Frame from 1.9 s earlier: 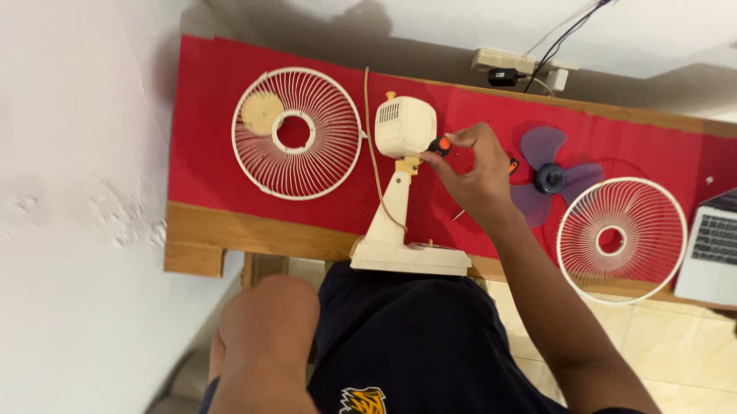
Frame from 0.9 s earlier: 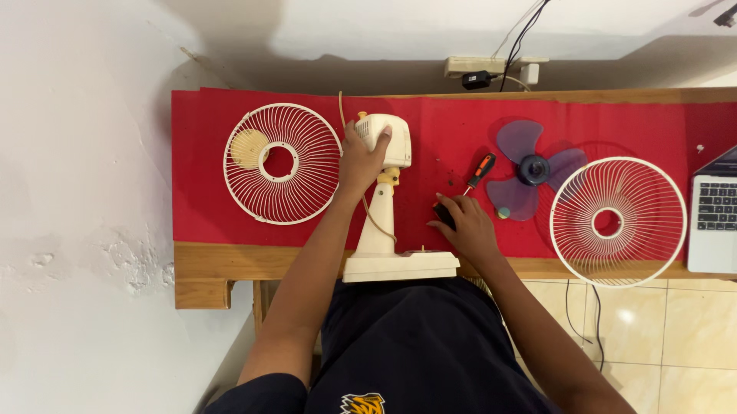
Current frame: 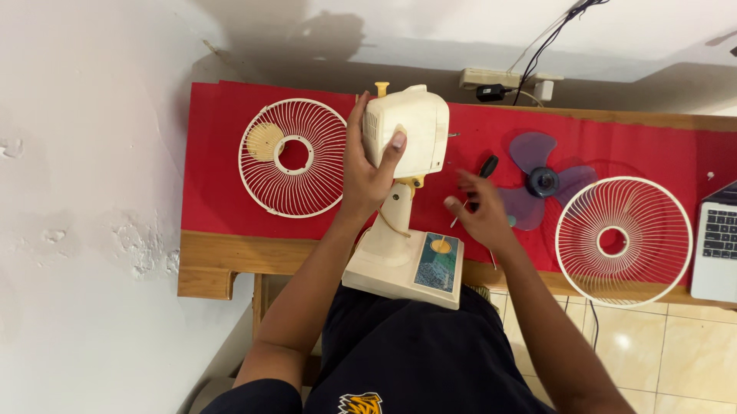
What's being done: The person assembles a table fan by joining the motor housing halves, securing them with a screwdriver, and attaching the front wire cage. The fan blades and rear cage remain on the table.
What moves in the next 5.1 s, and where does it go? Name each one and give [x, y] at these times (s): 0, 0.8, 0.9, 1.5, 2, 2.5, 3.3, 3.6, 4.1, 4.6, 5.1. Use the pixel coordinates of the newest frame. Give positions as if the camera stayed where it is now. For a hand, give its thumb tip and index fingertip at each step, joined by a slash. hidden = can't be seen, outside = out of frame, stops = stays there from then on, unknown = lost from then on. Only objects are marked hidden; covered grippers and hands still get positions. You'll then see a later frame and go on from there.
cream table fan body with motor and base: [401, 198] [418, 198] [422, 194] [415, 193] [408, 205] [408, 205] [399, 213] [398, 210] [407, 213] [417, 217] [418, 216]
white wire fan cage with rim clips: [296, 158] [296, 158] [296, 158] [296, 158] [296, 158] [296, 158] [289, 159] [286, 160] [244, 138] [330, 109] [405, 117]
left hand: [399, 137]/[366, 96] [361, 194]/[351, 171] [376, 231]/[371, 211] [436, 176]/[408, 114] [428, 166]/[409, 114] [314, 181]/[266, 163] [331, 212]/[287, 168] [332, 213]/[286, 172] [264, 215]/[257, 161] [253, 190]/[333, 129] [325, 150]/[391, 130]
right hand: [447, 202]/[460, 173] [399, 206]/[398, 199] [404, 200]/[402, 194] [397, 182]/[419, 169] [393, 193]/[420, 187] [396, 196]/[422, 189] [398, 199]/[420, 191] [397, 206]/[419, 190] [411, 203]/[424, 190] [411, 207]/[424, 194] [504, 187]/[462, 161]

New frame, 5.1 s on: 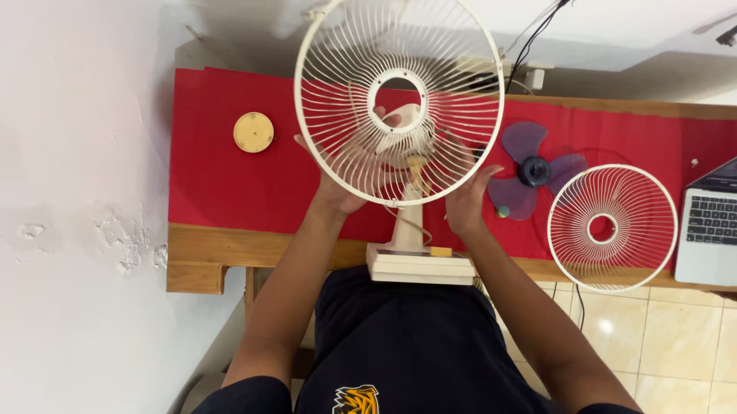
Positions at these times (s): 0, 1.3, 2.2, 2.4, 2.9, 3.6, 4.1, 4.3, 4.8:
white wire fan cage with rim clips: [398, 99] [279, 170] [295, 187] stops
white round wire fan cage: [610, 228] [610, 228] [610, 228] [610, 228] [610, 228] [610, 234] [664, 170] [532, 130] [429, 123]
left hand: [317, 131]/[385, 110] [240, 197]/[273, 178] [246, 213]/[258, 205] [217, 216]/[219, 216] [440, 173]/[412, 98] [426, 167]/[399, 102] [438, 170]/[406, 71] [437, 170]/[406, 76] [409, 162]/[388, 80]
right hand: [498, 169]/[456, 144] [415, 175]/[413, 172] [407, 178]/[415, 169] [407, 177]/[414, 169] [437, 198]/[432, 187] [611, 279]/[617, 281] [667, 239]/[684, 230] [578, 182]/[585, 167] [503, 154]/[506, 139]

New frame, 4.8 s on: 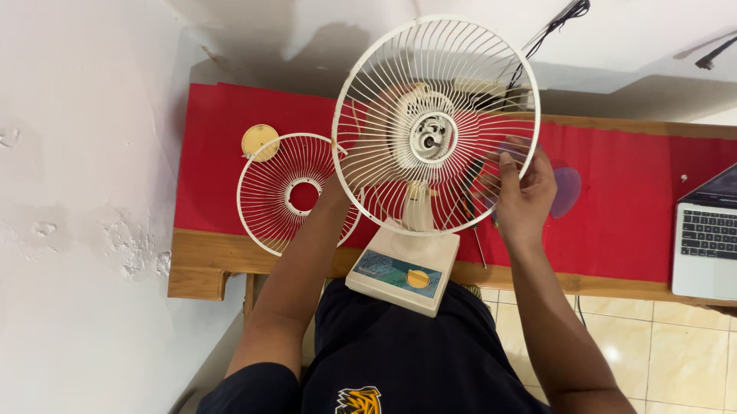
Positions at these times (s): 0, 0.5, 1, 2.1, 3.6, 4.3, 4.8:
cream table fan body with motor and base: [418, 201] [419, 204] [422, 205] [426, 206] [427, 205] [427, 206] [432, 207]
white round wire fan cage: [435, 129] [433, 135] [432, 136] [448, 145] [451, 164] stops
left hand: [417, 164]/[397, 88] [405, 162]/[394, 96] [386, 163]/[388, 106] [409, 126]/[402, 95] [439, 114]/[445, 97] [440, 116]/[439, 110] [456, 134]/[451, 112]
right hand: [507, 156]/[509, 142] [491, 175]/[496, 165] [482, 183]/[487, 177] [494, 186]/[504, 178] [423, 189]/[462, 157] [422, 187]/[468, 156] [450, 177]/[483, 142]

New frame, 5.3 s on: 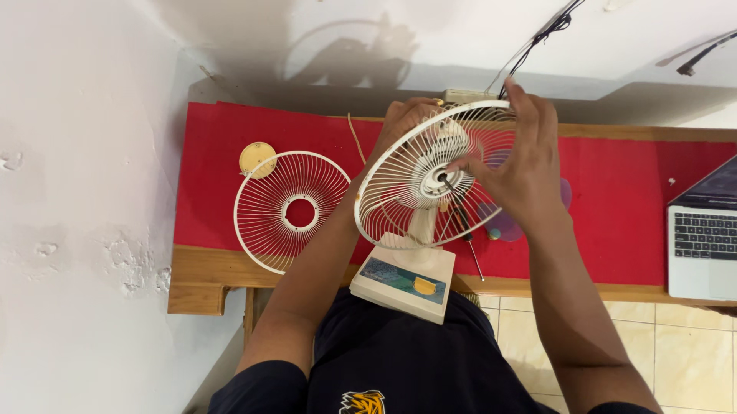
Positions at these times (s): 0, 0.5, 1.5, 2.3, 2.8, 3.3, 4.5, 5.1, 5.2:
white round wire fan cage: [443, 176] [442, 176] [447, 178] [445, 181] [457, 181] [457, 183] [446, 181] stops
left hand: [449, 138]/[448, 123] [445, 148]/[444, 127] [450, 145]/[451, 129] [415, 109]/[445, 126] [438, 127]/[440, 128] [448, 139]/[448, 116] [428, 112]/[426, 124] [438, 133]/[452, 118] [431, 124]/[446, 118]
right hand: [451, 165]/[515, 91] [456, 152]/[528, 104] [455, 148]/[528, 108] [465, 148]/[527, 112] [472, 149]/[539, 121] [488, 167]/[505, 128] [478, 158]/[489, 138] [481, 153]/[493, 134] [483, 150]/[495, 131]

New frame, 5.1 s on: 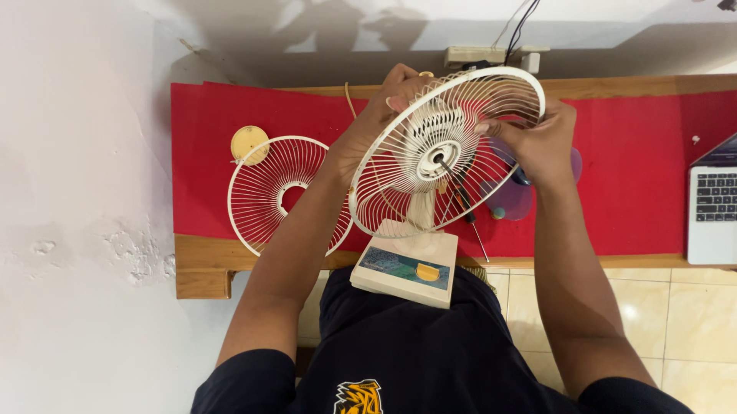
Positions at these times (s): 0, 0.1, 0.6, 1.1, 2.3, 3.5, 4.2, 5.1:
cream table fan body with motor and base: [423, 198] [423, 196] [422, 196] [419, 199] [410, 195] [413, 204] stops
white round wire fan cage: [443, 154] [444, 153] [442, 153] [439, 155] [431, 151] [438, 160] [429, 159] [434, 163]
black and orange screwdriver: hidden hidden hidden hidden [528, 179] [512, 187] [492, 132] [482, 208]
left hand: [427, 104]/[445, 85] [420, 94]/[439, 86] [411, 98]/[433, 88] [404, 97]/[428, 89] [416, 88]/[424, 89] [430, 112]/[420, 108] [361, 105]/[438, 92] [376, 111]/[424, 116]
right hand: [479, 122]/[492, 101] [480, 119]/[494, 96] [567, 123]/[570, 98] [470, 151]/[472, 151] [548, 157]/[579, 183] [527, 165]/[545, 190] [500, 83]/[514, 107] [476, 222]/[505, 239]

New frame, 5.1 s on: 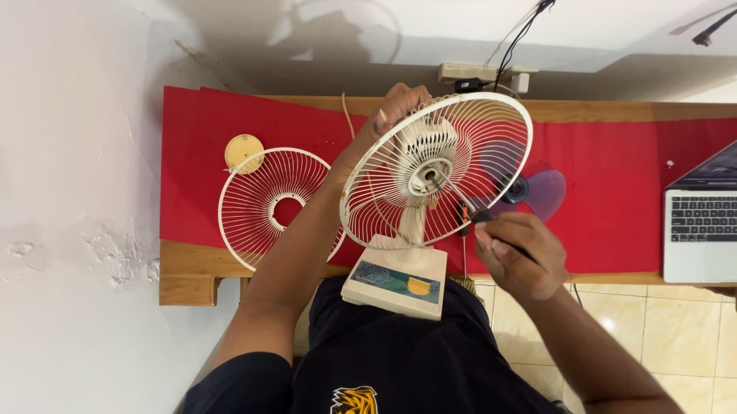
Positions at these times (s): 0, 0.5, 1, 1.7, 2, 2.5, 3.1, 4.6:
cream table fan body with motor and base: [413, 213] [412, 212] [407, 211] [416, 216] [423, 219] [426, 221] [424, 214] [420, 213]
black and orange screwdriver: [481, 217] [485, 152] [526, 168] [534, 134] [543, 121] [554, 116] [561, 110] [557, 144]
left hand: [381, 119]/[426, 126] [392, 102]/[427, 115] [383, 116]/[432, 131] [426, 96]/[432, 118] [431, 97]/[433, 123] [438, 106]/[456, 101] [419, 87]/[443, 103] [440, 105]/[436, 114]
right hand: [475, 231]/[503, 248] [462, 136]/[499, 139] [478, 167]/[521, 135] [477, 141]/[542, 123] [513, 118]/[546, 119] [524, 111]/[551, 118] [517, 108]/[553, 116] [509, 132]/[542, 142]

